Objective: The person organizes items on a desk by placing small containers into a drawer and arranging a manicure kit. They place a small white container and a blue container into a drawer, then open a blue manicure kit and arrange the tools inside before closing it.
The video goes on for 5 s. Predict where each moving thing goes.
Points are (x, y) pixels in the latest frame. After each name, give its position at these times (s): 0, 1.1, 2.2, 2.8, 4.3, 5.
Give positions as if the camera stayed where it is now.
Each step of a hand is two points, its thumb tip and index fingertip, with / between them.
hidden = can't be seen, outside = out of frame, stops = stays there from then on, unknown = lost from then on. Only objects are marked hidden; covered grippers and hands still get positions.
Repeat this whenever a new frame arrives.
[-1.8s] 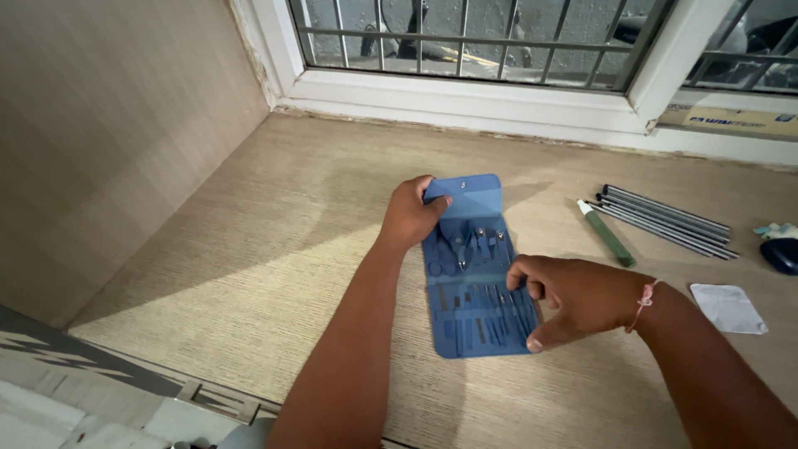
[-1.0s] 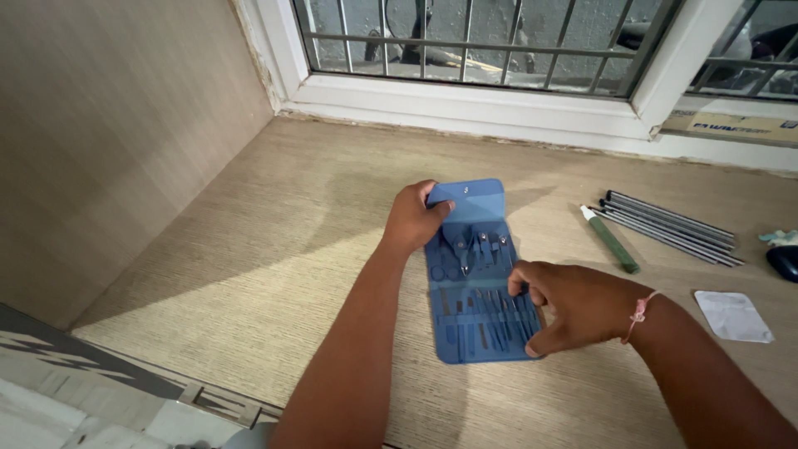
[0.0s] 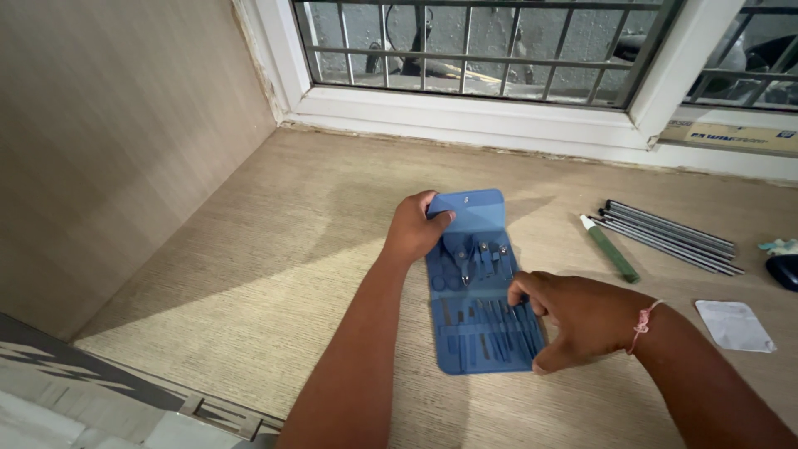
blue manicure kit case: (478, 284) (479, 282) (472, 275) (496, 266) (498, 275) (494, 282)
left hand: (452, 214)/(447, 209) (453, 214)/(449, 209) (451, 213)/(446, 208) (469, 228)/(472, 222) (458, 245)/(485, 225) (471, 225)/(481, 225)
right hand: (538, 372)/(514, 303) (535, 338)/(526, 305) (509, 354)/(500, 329) (515, 251)/(518, 235) (515, 254)/(515, 241) (500, 273)/(491, 265)

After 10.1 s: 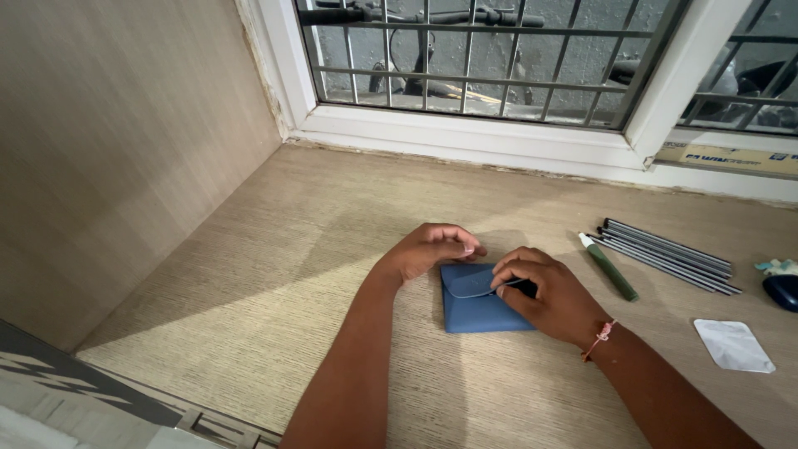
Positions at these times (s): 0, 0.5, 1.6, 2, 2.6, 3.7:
blue manicure kit case: (491, 298) (491, 298) (482, 296) (486, 296) (490, 311) (500, 250)
left hand: (472, 250)/(478, 247) (471, 250)/(478, 247) (475, 259)/(479, 255) (478, 257)/(484, 255) (494, 278)/(480, 271) (495, 248)/(491, 223)
right hand: (501, 295)/(499, 292) (500, 294)/(498, 292) (497, 306)/(488, 297) (504, 300)/(494, 294) (506, 297)/(512, 265) (517, 258)/(524, 243)

